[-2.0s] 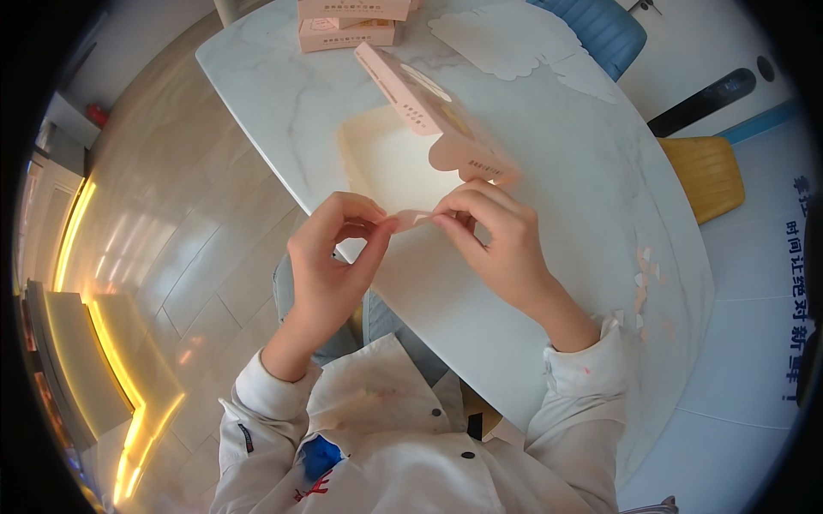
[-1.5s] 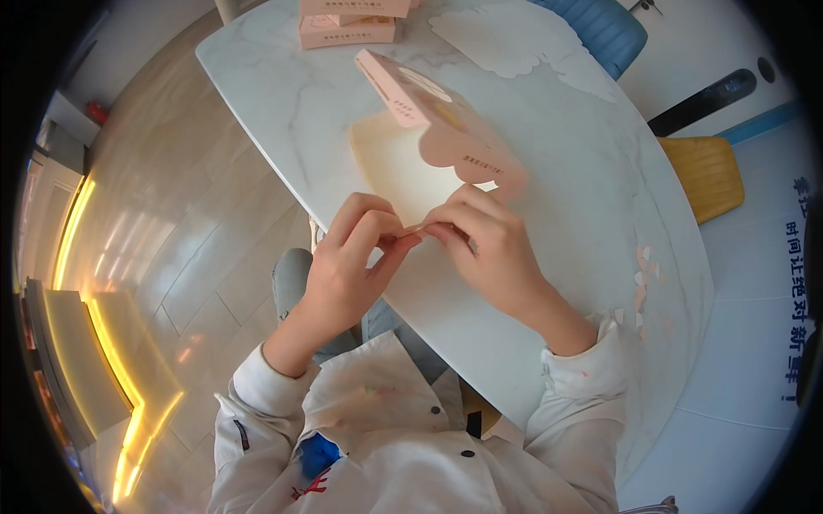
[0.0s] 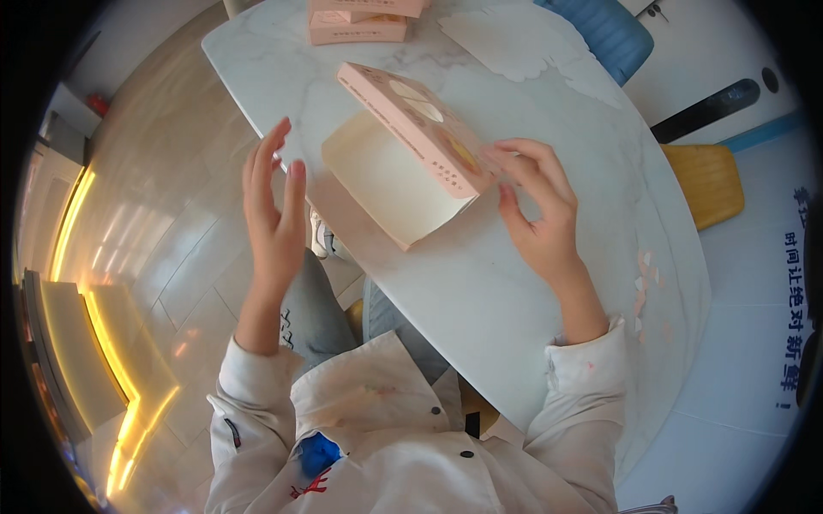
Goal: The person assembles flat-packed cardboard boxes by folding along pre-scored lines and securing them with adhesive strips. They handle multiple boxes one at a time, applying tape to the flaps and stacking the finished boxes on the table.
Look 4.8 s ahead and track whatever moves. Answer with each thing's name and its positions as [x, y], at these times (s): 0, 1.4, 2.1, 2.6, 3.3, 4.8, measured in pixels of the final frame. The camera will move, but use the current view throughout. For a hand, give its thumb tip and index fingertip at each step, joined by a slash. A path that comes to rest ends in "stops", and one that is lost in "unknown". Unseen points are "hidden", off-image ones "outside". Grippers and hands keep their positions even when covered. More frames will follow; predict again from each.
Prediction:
pink egg-tart box with window lid: [405, 157] [406, 170] [414, 182] [416, 164] [410, 162] [403, 156]
left hand: [303, 163]/[295, 128] [347, 248]/[338, 237] [369, 276]/[374, 265] [365, 257]/[380, 243] [367, 253]/[373, 245] [380, 251]/[377, 246]
right hand: [502, 186]/[483, 154] [425, 228]/[427, 221] [427, 267]/[425, 263] [417, 243]/[417, 238] [413, 244]/[414, 241] [409, 247]/[411, 246]

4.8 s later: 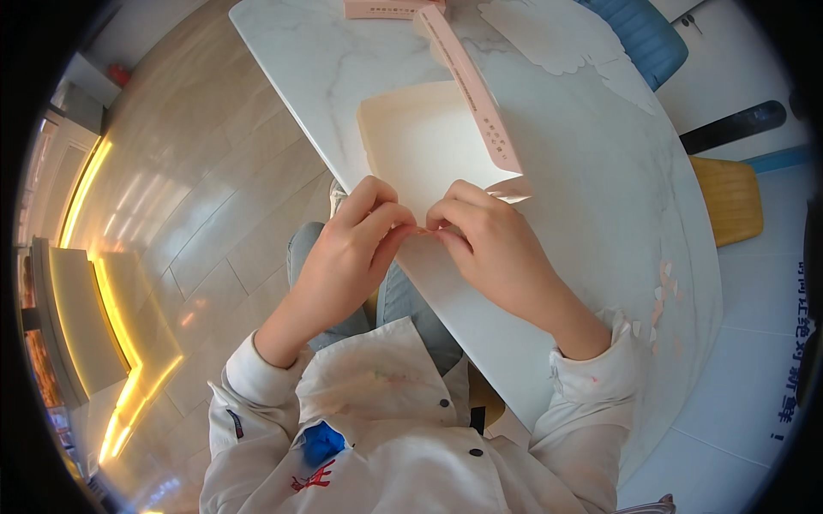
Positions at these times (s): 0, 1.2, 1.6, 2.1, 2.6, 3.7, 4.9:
pink egg-tart box with window lid: [440, 135] [455, 116] [451, 104] [448, 178] [443, 190] [442, 201] [440, 184]
left hand: [407, 232]/[405, 226] [369, 172]/[372, 113] [408, 69]/[399, 35] [390, 149]/[401, 96] [374, 180]/[396, 106] [368, 238]/[378, 179] [360, 231]/[383, 206]
right hand: [438, 230]/[440, 229] [504, 193]/[502, 144] [485, 195]/[510, 122] [539, 195]/[524, 162] [525, 222]/[518, 179] [472, 292]/[493, 203] [479, 270]/[492, 255]

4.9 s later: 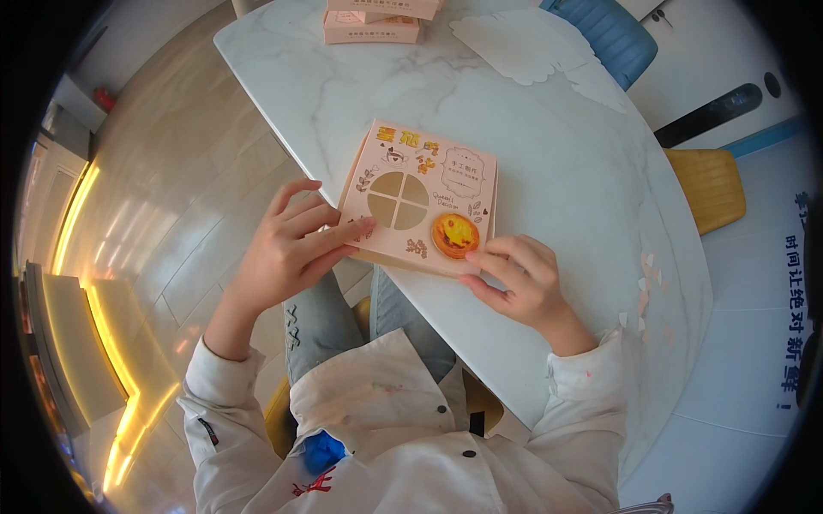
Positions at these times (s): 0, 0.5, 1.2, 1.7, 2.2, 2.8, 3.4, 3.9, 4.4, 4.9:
pink egg-tart box with window lid: [420, 199] [423, 199] [432, 172] [422, 188] [432, 189] [429, 191] [426, 195] [430, 193] [427, 186] [431, 182]
left hand: [350, 247]/[369, 222] [340, 245]/[358, 213] [358, 212]/[349, 181] [371, 215]/[352, 157] [374, 232]/[370, 163] [361, 219]/[367, 186] [372, 238]/[373, 194] [381, 253]/[396, 203] [386, 233]/[373, 163] [371, 207]/[386, 172]
right hand: [462, 276]/[473, 261] [459, 280]/[472, 266] [377, 224]/[360, 194] [436, 174]/[430, 131] [482, 169]/[474, 135] [479, 172]/[466, 153] [457, 269]/[429, 239] [450, 271]/[443, 247] [461, 276]/[454, 250] [464, 261]/[451, 244]

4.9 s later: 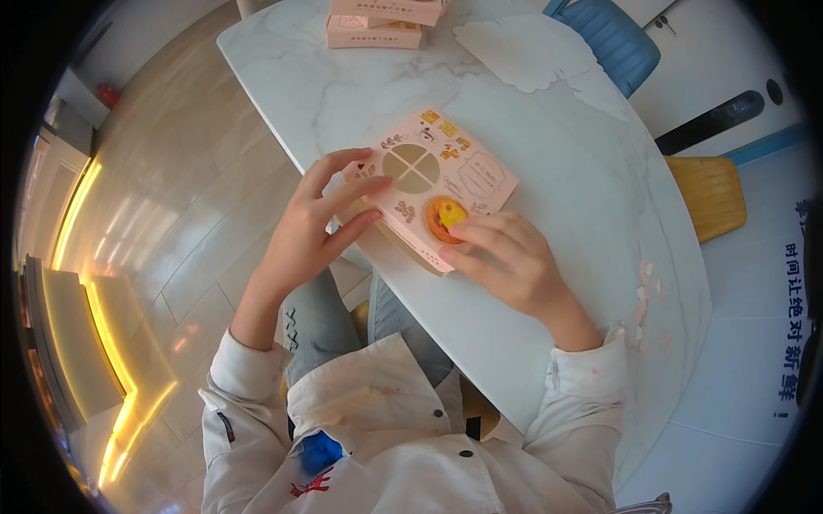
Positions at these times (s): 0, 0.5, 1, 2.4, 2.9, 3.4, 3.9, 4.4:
pink egg-tart box with window lid: [431, 190] [432, 189] [443, 199] [460, 172] [457, 174] [466, 174] [462, 163] [511, 77]
left hand: [371, 214]/[386, 180] [363, 228]/[368, 169] [368, 222]/[371, 168] [380, 209]/[388, 192] [387, 223]/[400, 161] [369, 198]/[354, 125] [407, 253]/[430, 222] [397, 227]/[411, 198]
right hand: [463, 269]/[450, 252] [452, 287]/[450, 263] [454, 286]/[460, 267] [486, 245]/[476, 238] [474, 270]/[485, 223] [588, 199]/[599, 179] [533, 215]/[537, 185] [539, 154]/[554, 127]

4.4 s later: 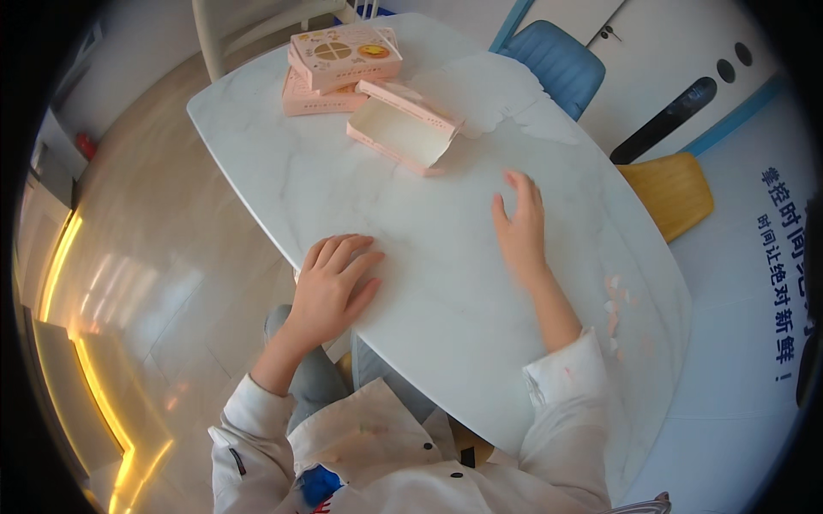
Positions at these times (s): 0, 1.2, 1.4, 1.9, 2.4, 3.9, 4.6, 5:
pink egg-tart box with window lid: [404, 126] [404, 126] [404, 126] [404, 126] [404, 126] [438, 133] [422, 216] [419, 221]
flat white cardboard box blank: [495, 98] [545, 183] [529, 215] [525, 246] [527, 231] [649, 273] [549, 218] [549, 218]
left hand: [370, 283]/[380, 255] [379, 296]/[390, 266] [429, 315]/[446, 281] [448, 306]/[471, 286] [461, 296]/[469, 287] [423, 188]/[433, 172] [368, 274]/[374, 278] [353, 283]/[359, 287]
right hand: [496, 197]/[507, 169] [505, 261]/[520, 237] [496, 308]/[510, 273] [494, 323]/[498, 299] [499, 294]/[502, 278] [703, 300]/[705, 291] [526, 272]/[524, 260] [512, 271]/[511, 256]

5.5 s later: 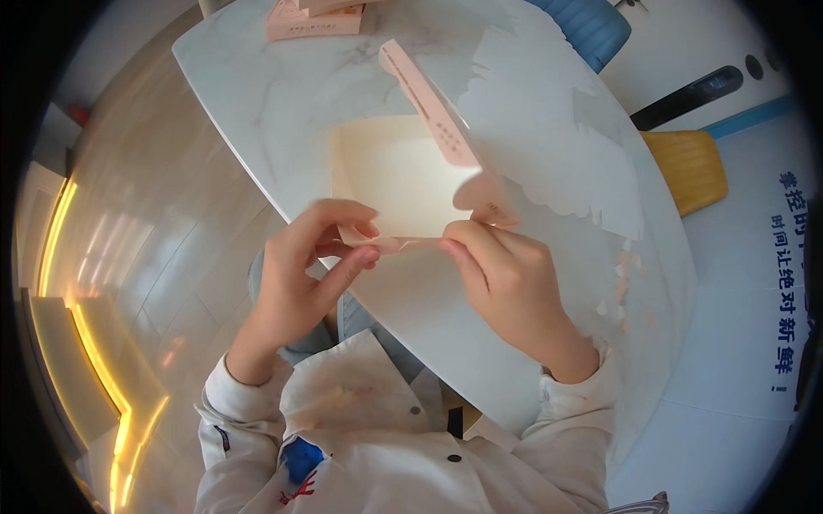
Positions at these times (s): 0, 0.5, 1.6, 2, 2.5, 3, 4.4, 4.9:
pink egg-tart box with window lid: [414, 167] [440, 158] [424, 152] [419, 147] [415, 149] [411, 150] [430, 155] [442, 132]
left hand: [373, 249]/[368, 234] [381, 246]/[374, 228] [369, 243]/[382, 230] [361, 239]/[380, 213] [300, 142]/[307, 93] [350, 107]/[357, 84] [361, 163]/[377, 126] [358, 197]/[373, 165]
right hand: [444, 247]/[461, 251] [460, 254]/[460, 251] [436, 236]/[439, 234] [429, 235]/[428, 229] [454, 208]/[442, 167] [448, 210]/[426, 189] [442, 238]/[437, 197] [448, 216]/[440, 176]

